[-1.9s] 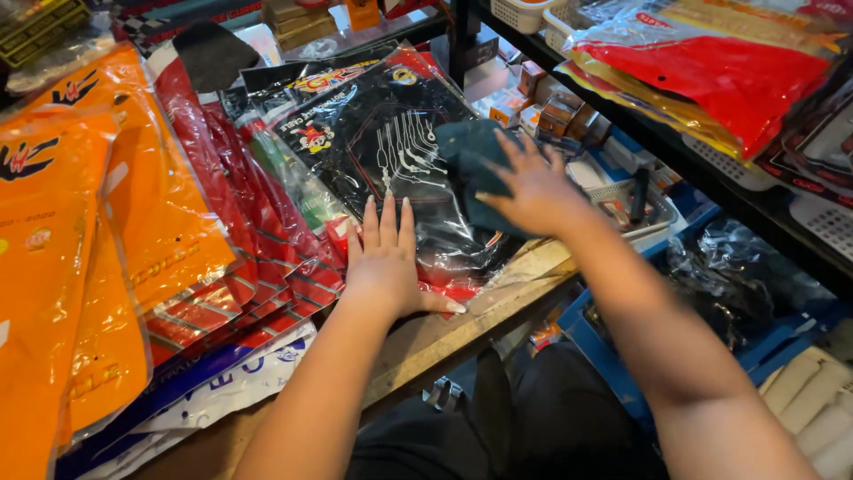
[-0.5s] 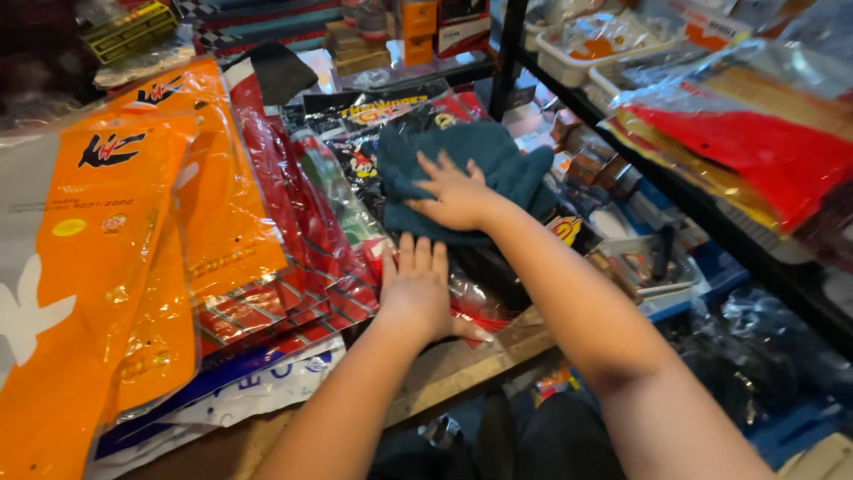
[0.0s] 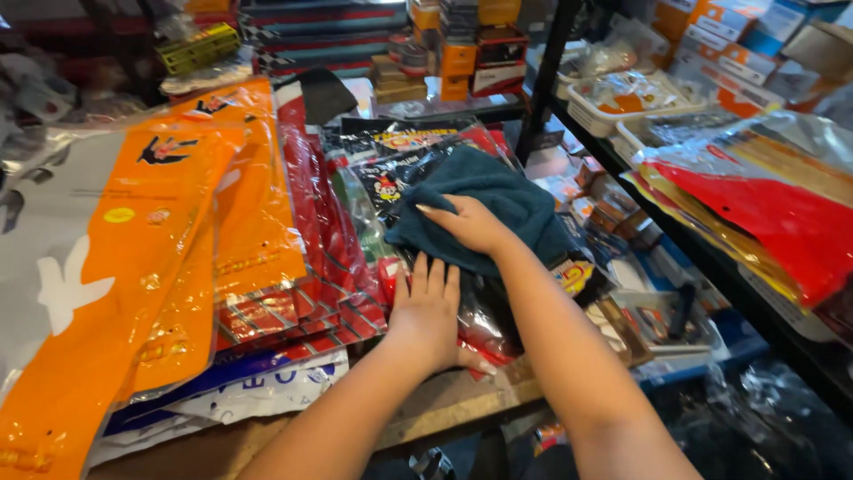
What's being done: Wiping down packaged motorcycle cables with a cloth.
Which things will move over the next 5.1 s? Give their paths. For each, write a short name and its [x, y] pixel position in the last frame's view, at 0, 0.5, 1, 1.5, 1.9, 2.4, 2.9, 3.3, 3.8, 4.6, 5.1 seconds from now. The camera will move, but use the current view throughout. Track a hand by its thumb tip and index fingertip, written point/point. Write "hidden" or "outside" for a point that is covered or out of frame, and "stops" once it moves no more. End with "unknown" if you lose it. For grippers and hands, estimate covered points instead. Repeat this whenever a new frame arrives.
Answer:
dark teal cloth: [480, 207] [504, 205] [511, 207] [528, 205] [537, 201] [555, 197] [536, 196] [498, 214] [486, 210] [466, 201] [504, 216]
black motorcycle cable packet with clear grey back: [460, 253] [461, 245] [461, 238] [472, 236] [479, 228] [497, 210] [477, 224] [444, 244] [436, 242] [429, 251] [443, 246]
left hand: [487, 370]/[453, 268] [508, 351]/[461, 258] [489, 313]/[446, 245] [484, 291]/[465, 238] [422, 263]/[389, 212] [419, 258]/[448, 230] [429, 251]/[463, 213] [469, 297]/[433, 253] [505, 363]/[460, 272] [488, 385]/[471, 280] [496, 375]/[463, 271]
right hand: [424, 209]/[422, 210] [451, 205]/[478, 172] [485, 196]/[518, 167] [512, 199]/[538, 201] [528, 196]/[547, 193] [546, 193]/[559, 188] [536, 193]/[548, 189] [448, 232]/[436, 197] [414, 231]/[418, 192] [374, 209]/[397, 173] [447, 226]/[463, 198]

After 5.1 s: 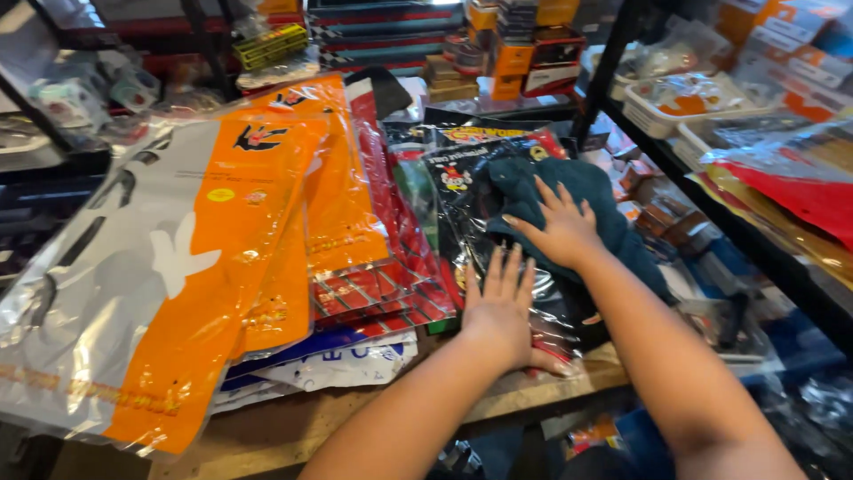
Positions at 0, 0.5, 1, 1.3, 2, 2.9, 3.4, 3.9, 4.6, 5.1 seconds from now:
dark teal cloth: [566, 216] [574, 242] [606, 280] [570, 248] [509, 194] [555, 185] [598, 285] [628, 294] [757, 285] [662, 321]
black motorcycle cable packet with clear grey back: [513, 240] [519, 233] [529, 228] [522, 246] [515, 234] [516, 235] [531, 223] [554, 226] [644, 171] [514, 252]
left hand: [565, 368]/[530, 266] [529, 342]/[479, 236] [509, 334]/[483, 238] [533, 349]/[485, 241] [519, 323]/[487, 253] [538, 342]/[488, 243] [532, 341]/[490, 243] [579, 296]/[518, 222] [557, 264]/[527, 206] [601, 334]/[599, 257]
right hand: [509, 223]/[524, 197] [511, 263]/[526, 229] [529, 325]/[522, 275] [498, 258]/[503, 200] [437, 206]/[434, 187] [496, 157]/[524, 152] [548, 323]/[547, 289] [589, 348]/[598, 312] [724, 282]/[787, 274] [700, 280]/[656, 269]

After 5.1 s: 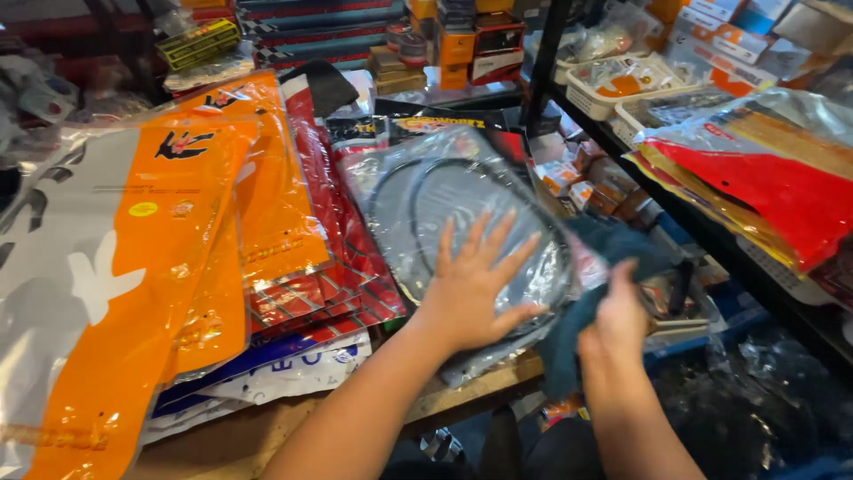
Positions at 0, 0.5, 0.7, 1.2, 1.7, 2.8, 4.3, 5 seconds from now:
dark teal cloth: [600, 293] [555, 333] [542, 317] [477, 222] [446, 223] [479, 206] [479, 210] [514, 247]
black motorcycle cable packet with clear grey back: [456, 240] [454, 241] [451, 238] [438, 250] [456, 245] [449, 246] [446, 245] [444, 233]
left hand: [540, 313]/[534, 238] [502, 315]/[482, 256] [484, 301]/[473, 262] [520, 345]/[478, 289] [516, 339]/[473, 291] [521, 339]/[502, 286] [516, 333]/[496, 283] [511, 323]/[439, 273]
right hand: [630, 251]/[592, 244] [520, 303]/[500, 263] [487, 294]/[478, 257] [422, 189]/[421, 160] [374, 217]/[358, 191] [447, 158]/[450, 134] [444, 176]/[449, 152] [491, 211]/[494, 198]

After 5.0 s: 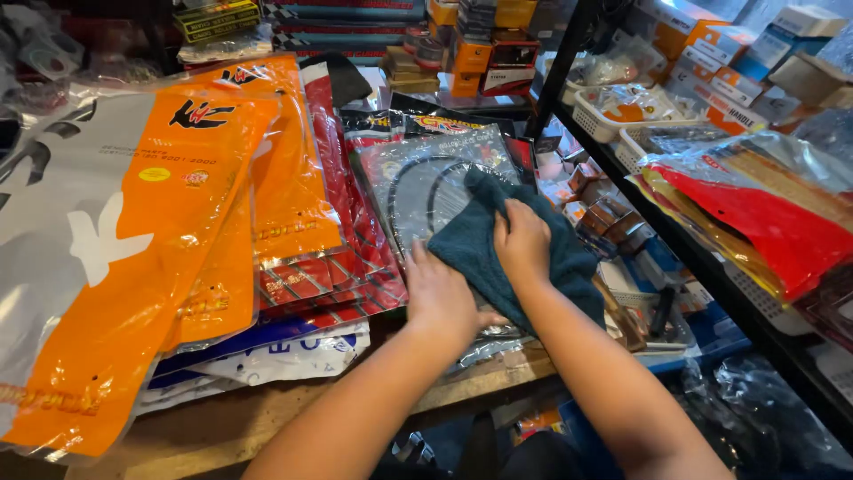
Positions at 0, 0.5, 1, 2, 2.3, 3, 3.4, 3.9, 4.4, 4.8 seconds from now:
dark teal cloth: [513, 251] [503, 262] [504, 240] [503, 275] [499, 285] [513, 263] [513, 266] [536, 262] [566, 319] [493, 214]
left hand: [508, 321]/[442, 267] [503, 272]/[446, 207] [536, 324]/[524, 250] [528, 280]/[500, 220] [498, 247]/[468, 212] [488, 238]/[456, 203] [488, 250]/[461, 207] [482, 282]/[454, 240] [492, 310]/[465, 236] [497, 316]/[462, 250]
right hand: [495, 213]/[499, 201] [448, 288]/[433, 257] [449, 240]/[448, 201] [433, 313]/[422, 280] [444, 358]/[417, 291] [466, 295]/[454, 231] [466, 278]/[467, 228] [492, 266]/[512, 234] [524, 314]/[526, 277] [447, 183]/[461, 150]

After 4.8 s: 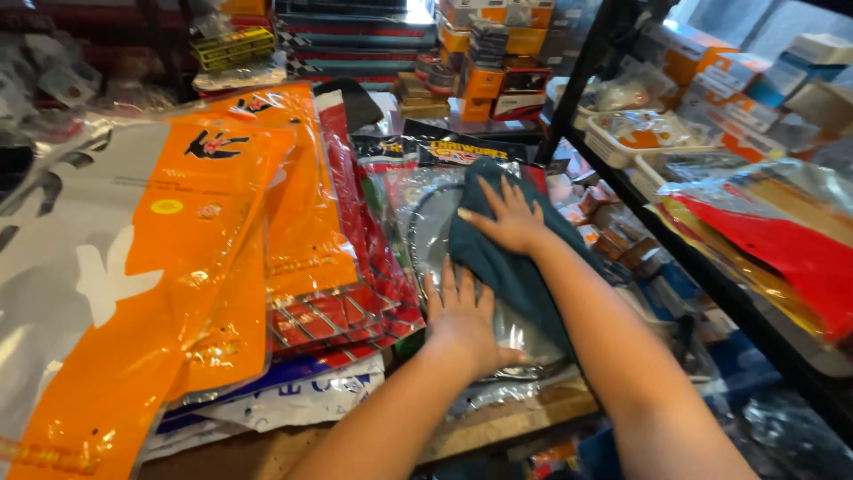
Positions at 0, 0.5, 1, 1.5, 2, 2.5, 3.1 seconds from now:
dark teal cloth: [513, 247] [490, 220] [508, 270] [504, 264] [486, 235] [480, 235] [487, 244]
left hand: [525, 358]/[485, 286] [518, 349]/[483, 287] [536, 350]/[473, 319] [536, 379]/[485, 336] [542, 399]/[496, 330] [531, 384]/[494, 323] [533, 398]/[502, 324]
right hand: [467, 216]/[480, 182] [435, 184]/[450, 166] [459, 242]/[468, 213] [445, 251]/[444, 207] [400, 210]/[417, 180] [401, 211]/[414, 184] [446, 200]/[462, 175]

